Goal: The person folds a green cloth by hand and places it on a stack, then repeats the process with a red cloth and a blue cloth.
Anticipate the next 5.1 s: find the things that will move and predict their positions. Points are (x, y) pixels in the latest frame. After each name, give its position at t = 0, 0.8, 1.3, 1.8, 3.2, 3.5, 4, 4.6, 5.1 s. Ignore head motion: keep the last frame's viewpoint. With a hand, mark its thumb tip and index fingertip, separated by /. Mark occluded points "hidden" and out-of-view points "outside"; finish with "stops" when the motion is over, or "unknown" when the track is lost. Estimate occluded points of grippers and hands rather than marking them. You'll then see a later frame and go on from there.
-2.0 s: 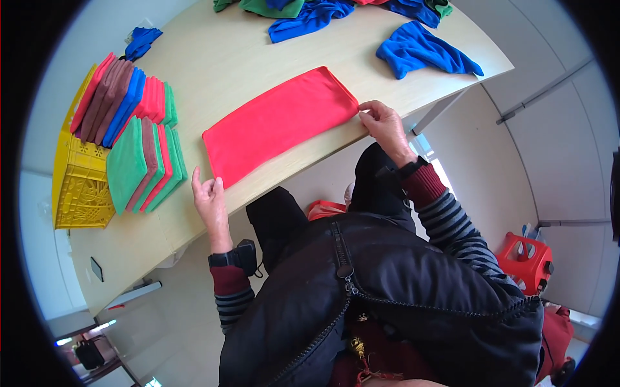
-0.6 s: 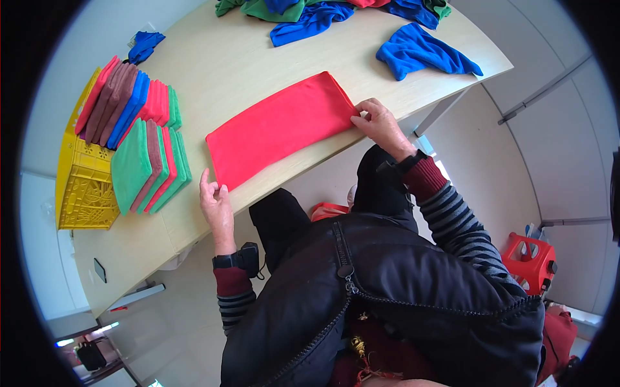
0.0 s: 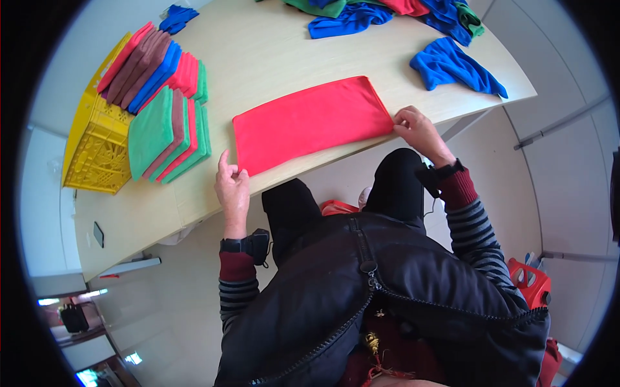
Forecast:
red cloth: (312, 123) (313, 124) (313, 121) (310, 121) (315, 118) (299, 121) (291, 130) (279, 126) (317, 117)
left hand: (242, 172)/(227, 152) (283, 147)/(266, 126) unknown
right hand: (393, 126)/(394, 124) (332, 130)/(340, 103) (344, 110)/(350, 85) (335, 107)/(341, 84) (393, 114)/(400, 94) (336, 116)/(341, 88) unknown

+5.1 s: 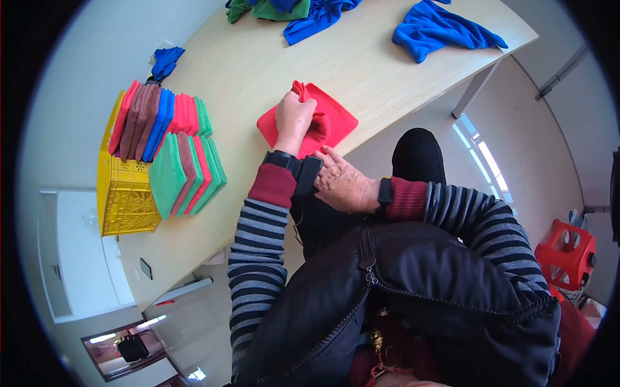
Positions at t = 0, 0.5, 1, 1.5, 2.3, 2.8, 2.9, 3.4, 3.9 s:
left hand: (309, 101)/(304, 105) (285, 107)/(290, 108) (305, 149)/(291, 127) (308, 151)/(293, 127) (278, 109)/(279, 101) (312, 147)/(301, 138) (316, 164)/(305, 153) (317, 156)/(306, 150) (305, 159)/(302, 151)
right hand: (319, 194)/(306, 172) (320, 191)/(304, 164) (317, 204)/(309, 180) (303, 135)/(299, 109) (307, 120)/(306, 95) (305, 119)/(305, 94) (304, 128)/(299, 101) (330, 139)/(313, 122) (339, 130)/(321, 118)

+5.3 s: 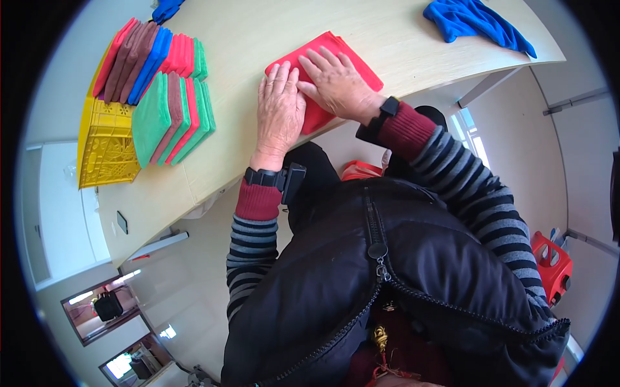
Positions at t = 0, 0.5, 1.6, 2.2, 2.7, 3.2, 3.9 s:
red cloth: (316, 85) (312, 81) (315, 91) (319, 88) (324, 87) (309, 88) (299, 93)
left hand: (299, 91)/(296, 68) (287, 89)/(275, 71) unknown
right hand: (300, 84)/(305, 55) (318, 100)/(318, 73) (315, 97)/(324, 63) (320, 84)/(329, 51) (329, 80)/(338, 51) (308, 80)/(314, 51) (298, 95)/(301, 64)

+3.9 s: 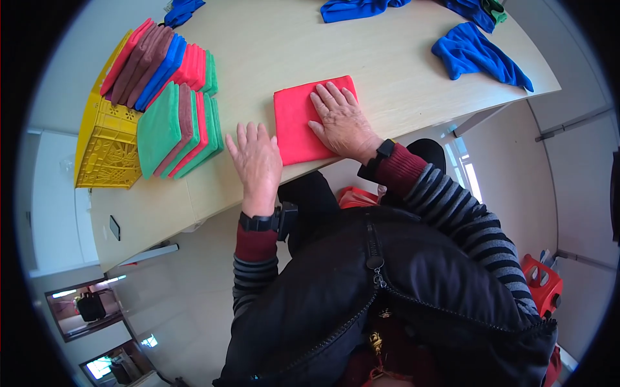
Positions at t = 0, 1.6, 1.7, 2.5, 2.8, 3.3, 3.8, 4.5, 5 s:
red cloth: (312, 121) (318, 118) (319, 118) (320, 115) (315, 114) (324, 117) (318, 119) (315, 118) (320, 117)
left hand: (275, 140)/(258, 123) (302, 130)/(285, 107) (309, 126)/(293, 102) (316, 120)/(305, 98) (354, 125)/(354, 99) (335, 96)/(327, 74) (310, 114)/(296, 91) (313, 133)/(297, 108) (280, 143)/(261, 128)
right hand: (311, 123)/(315, 93) (330, 115)/(339, 84) (327, 114)/(334, 84) (338, 158)/(330, 129) (350, 167)/(337, 143) (351, 163)/(337, 143) (331, 132)/(326, 113) (320, 116)/(320, 90) (338, 111)/(338, 85)

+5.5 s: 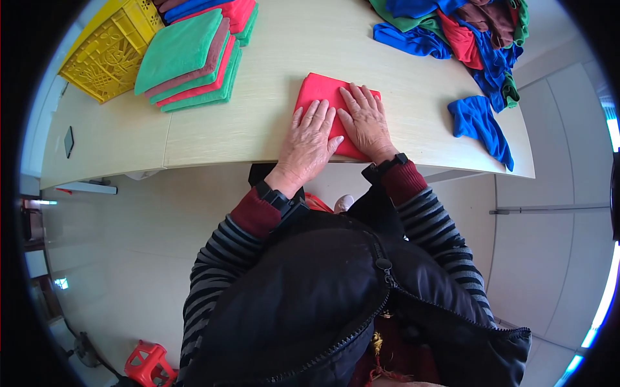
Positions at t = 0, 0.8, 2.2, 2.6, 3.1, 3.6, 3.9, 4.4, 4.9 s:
red cloth: (337, 116) (340, 116) (206, 122) (161, 24) (171, 39) (168, 47) (161, 46) stops
blue cloth: (480, 125) (480, 125) (480, 125) (480, 125) (480, 125) (480, 125) (480, 125) (439, 107) (356, 108)
left hand: (340, 138)/(331, 108) (346, 115)/(333, 87) (156, 130)/(165, 105) (127, 35)/(138, 25) (142, 42)/(151, 36) (122, 75)/(139, 71) (127, 110)/(135, 104) (270, 118)/(269, 121) (326, 116)/(325, 116)

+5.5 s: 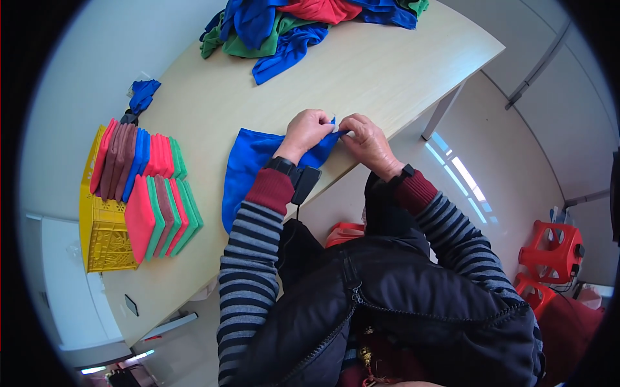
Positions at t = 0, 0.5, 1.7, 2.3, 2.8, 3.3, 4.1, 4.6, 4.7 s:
blue cloth: (257, 164) (273, 172) (222, 172) (191, 170) (199, 148) (194, 142) (193, 150) (244, 133) (238, 111)
left hand: (328, 126)/(324, 126) (263, 120)/(270, 113) (135, 102)/(145, 94) (77, 118)/(85, 100) (79, 155)/(85, 148) (100, 174)/(105, 170) (105, 200)/(104, 189) (125, 146)/(127, 139) (125, 131)/(126, 126)
right hand: (346, 135)/(343, 129) (286, 129)/(282, 115) (252, 158)/(253, 148) (280, 151)/(277, 142) (306, 56)/(305, 50) (302, 17)/(297, 10) outside (312, 4)/(308, 3) outside

